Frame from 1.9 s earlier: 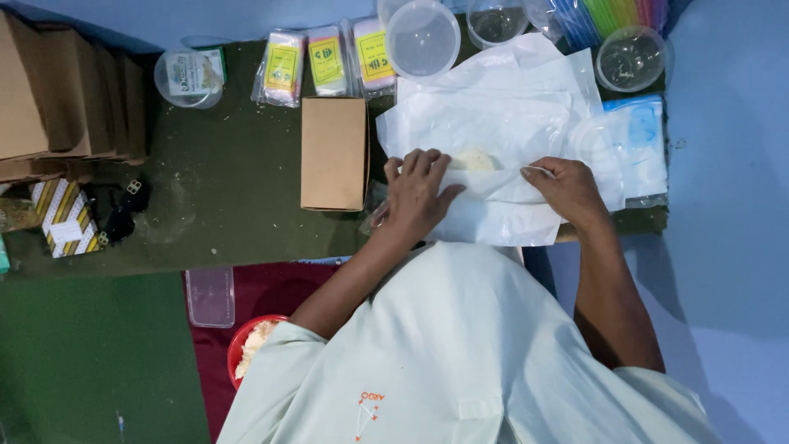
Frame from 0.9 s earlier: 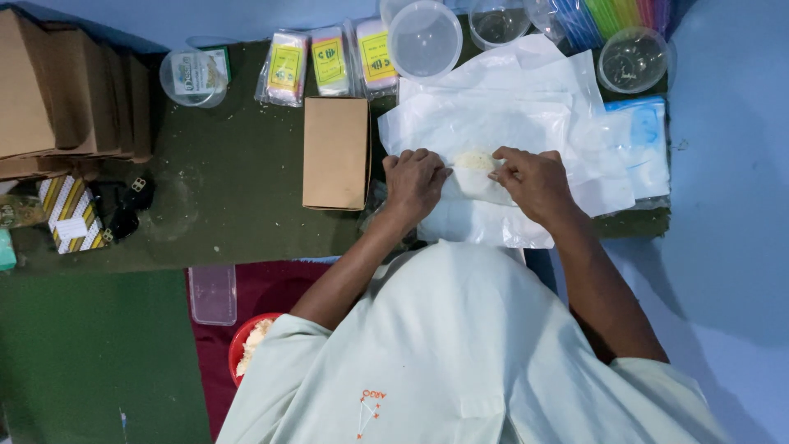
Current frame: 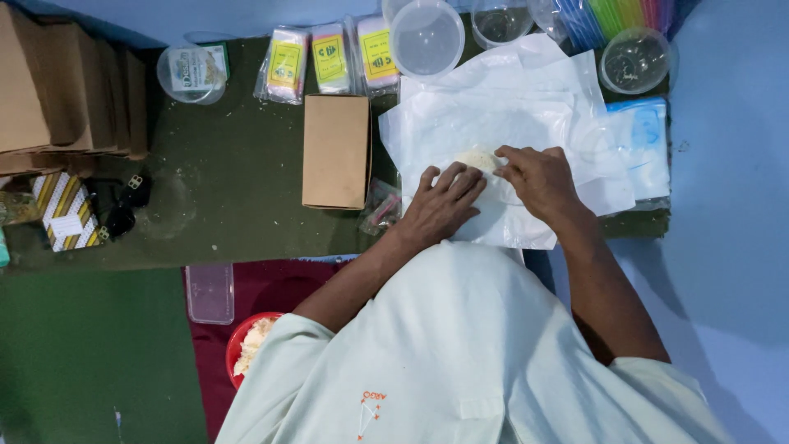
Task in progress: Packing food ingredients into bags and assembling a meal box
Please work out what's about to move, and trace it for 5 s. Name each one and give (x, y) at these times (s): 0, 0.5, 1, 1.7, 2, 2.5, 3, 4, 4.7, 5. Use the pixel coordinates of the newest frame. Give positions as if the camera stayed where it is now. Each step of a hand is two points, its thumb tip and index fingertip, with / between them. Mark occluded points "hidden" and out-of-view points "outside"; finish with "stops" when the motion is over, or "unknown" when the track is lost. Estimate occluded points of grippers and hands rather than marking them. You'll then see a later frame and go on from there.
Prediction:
right hand: (500, 169)/(496, 150) (569, 162)/(570, 145) (541, 192)/(565, 184) (542, 184)/(569, 164) (540, 182)/(566, 165) (560, 180)/(581, 162) (553, 124)/(562, 109) (572, 146)/(559, 139) (545, 207)/(550, 178) (489, 183)/(490, 157)

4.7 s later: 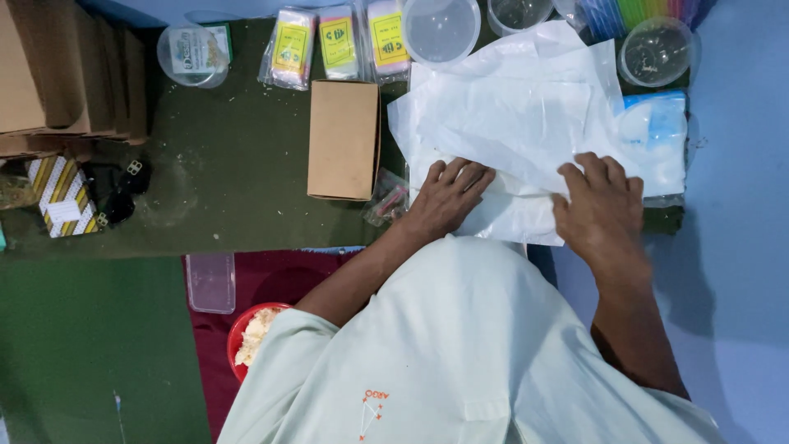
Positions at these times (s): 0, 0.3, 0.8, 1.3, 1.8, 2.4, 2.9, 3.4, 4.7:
white paper wrapper with rice portion: (491, 153) (487, 154) (484, 155) (483, 161) (481, 169) (475, 174) (474, 176) (473, 175) (479, 171)
left hand: (476, 188)/(490, 171) (480, 193)/(492, 171) (477, 184)/(487, 170) (475, 179)/(473, 170) (467, 169)/(471, 157) (456, 162)/(472, 151) (454, 153)/(468, 147) (458, 153)/(464, 162) (473, 187)/(467, 159)
right hand: (557, 201)/(563, 172) (499, 176)/(502, 149) (505, 164)/(499, 162) (508, 174)/(493, 166) (500, 180)/(493, 170) (478, 185)/(483, 169) (479, 185)/(486, 156) (486, 182)/(479, 165) (481, 181)/(483, 170)

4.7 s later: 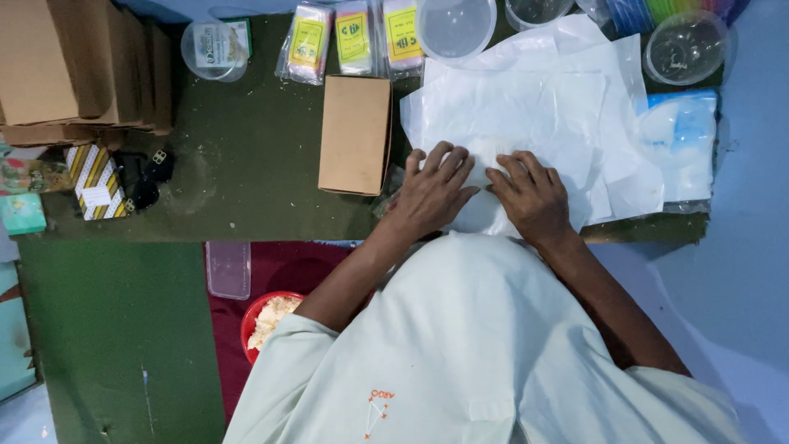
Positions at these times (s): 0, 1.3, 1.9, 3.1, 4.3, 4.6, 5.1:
white paper wrapper with rice portion: (486, 170) (511, 169) (509, 166) (511, 164) (488, 162) (492, 162) (463, 163)
left hand: (479, 186)/(474, 158) (500, 203)/(505, 172) (496, 208)/(502, 172) (487, 203)/(501, 172) (487, 195)/(490, 169) (486, 196)/(486, 170) (447, 163)/(445, 149)
right hand: (487, 180)/(490, 169) (510, 200)/(519, 193) (524, 176)/(528, 157) (557, 154)/(566, 145) (511, 137)/(506, 123) (508, 157)/(505, 137) (473, 175)/(470, 152)

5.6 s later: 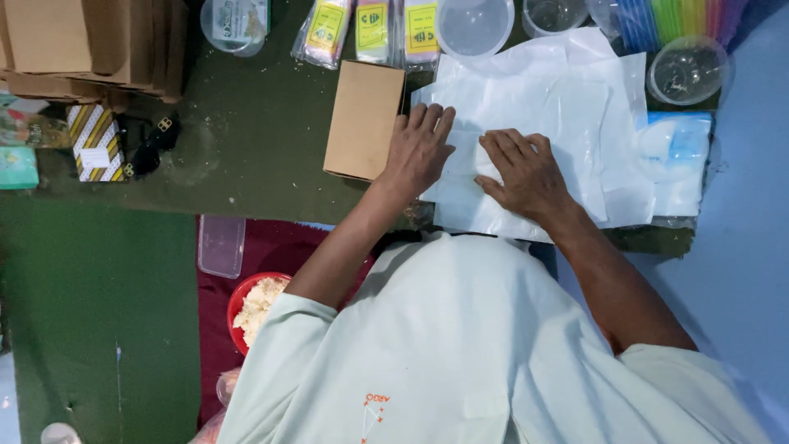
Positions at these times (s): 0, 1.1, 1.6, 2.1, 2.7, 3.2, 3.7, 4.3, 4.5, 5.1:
white paper wrapper with rice portion: (469, 155) (475, 151) (474, 155) (481, 156) (495, 163) (514, 167) (507, 165) stops
left hand: (452, 148)/(453, 111) (454, 154)/(451, 133) (454, 158)/(449, 139) (467, 156)/(458, 151) (494, 158)/(484, 156) (504, 136)/(508, 156) (499, 141)/(502, 149) (485, 165)/(493, 148) (494, 174)/(502, 153) (498, 173)/(503, 143)
right hand: (475, 175)/(478, 139) (482, 175)/(479, 155) (480, 176)/(480, 156) (475, 181)/(490, 152) (486, 184)/(500, 156) (527, 168)/(541, 134) (520, 160)/(523, 159) (521, 157)/(521, 160) (524, 153)/(523, 157) (509, 170)/(515, 152)

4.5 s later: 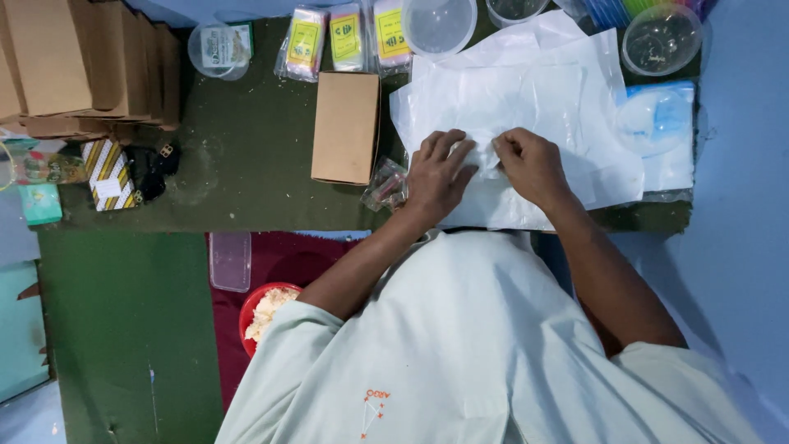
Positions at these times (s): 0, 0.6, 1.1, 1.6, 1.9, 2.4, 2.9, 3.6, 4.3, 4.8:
white paper wrapper with rice portion: (485, 154) (480, 153) (479, 152) (482, 150) (485, 150) (484, 150) (480, 150) (487, 148) (535, 93) (539, 90)
left hand: (470, 166)/(474, 144) (475, 165)/(475, 135) (480, 173)/(473, 130) (475, 164)/(470, 129) (475, 163)/(467, 128) (471, 163)/(466, 128) (469, 165)/(464, 129) (482, 178)/(449, 126) (473, 170)/(461, 139) (474, 170)/(463, 139)
right hand: (498, 142)/(498, 147) (482, 160)/(485, 142) (483, 155)/(482, 133) (485, 158)/(519, 124) (483, 157)/(513, 128) (480, 155)/(500, 145) (469, 147)/(492, 145) (484, 146)/(506, 150) (514, 104)/(524, 90) (513, 119)/(521, 95)

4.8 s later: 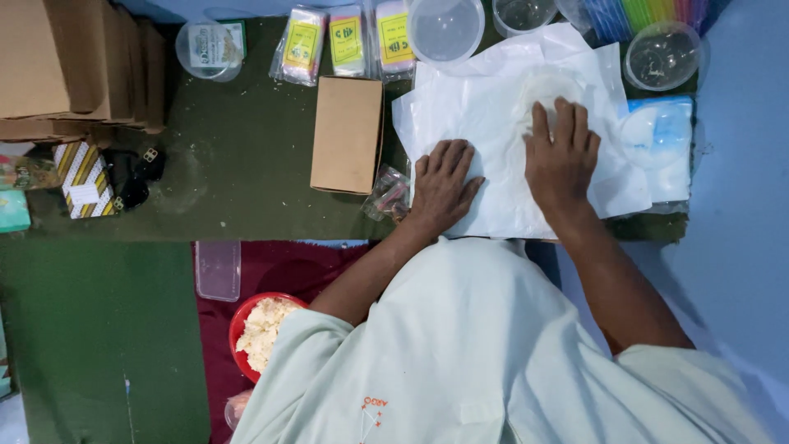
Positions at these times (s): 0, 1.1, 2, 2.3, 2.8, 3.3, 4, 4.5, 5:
brown cardboard meal box: (36, 55) (36, 55) (15, 79) (36, 62) (36, 60) (100, 61) (414, 119) (462, 152) (467, 159)
left hand: (483, 179)/(473, 148) (411, 202)/(393, 209) (60, 68)/(55, 64) (61, 63)/(41, 55) (54, 69)/(40, 62) (110, 123)/(115, 115) (433, 162)/(433, 163) (439, 167)/(429, 140) (449, 182)/(421, 143)
right hand: (524, 129)/(536, 106) (528, 202)/(536, 185) (530, 199)/(535, 186) (531, 199)/(536, 184) (534, 198)/(536, 184) (529, 196)/(534, 180) (532, 193)/(536, 175) (529, 198)/(533, 183) (483, 187)/(498, 161)

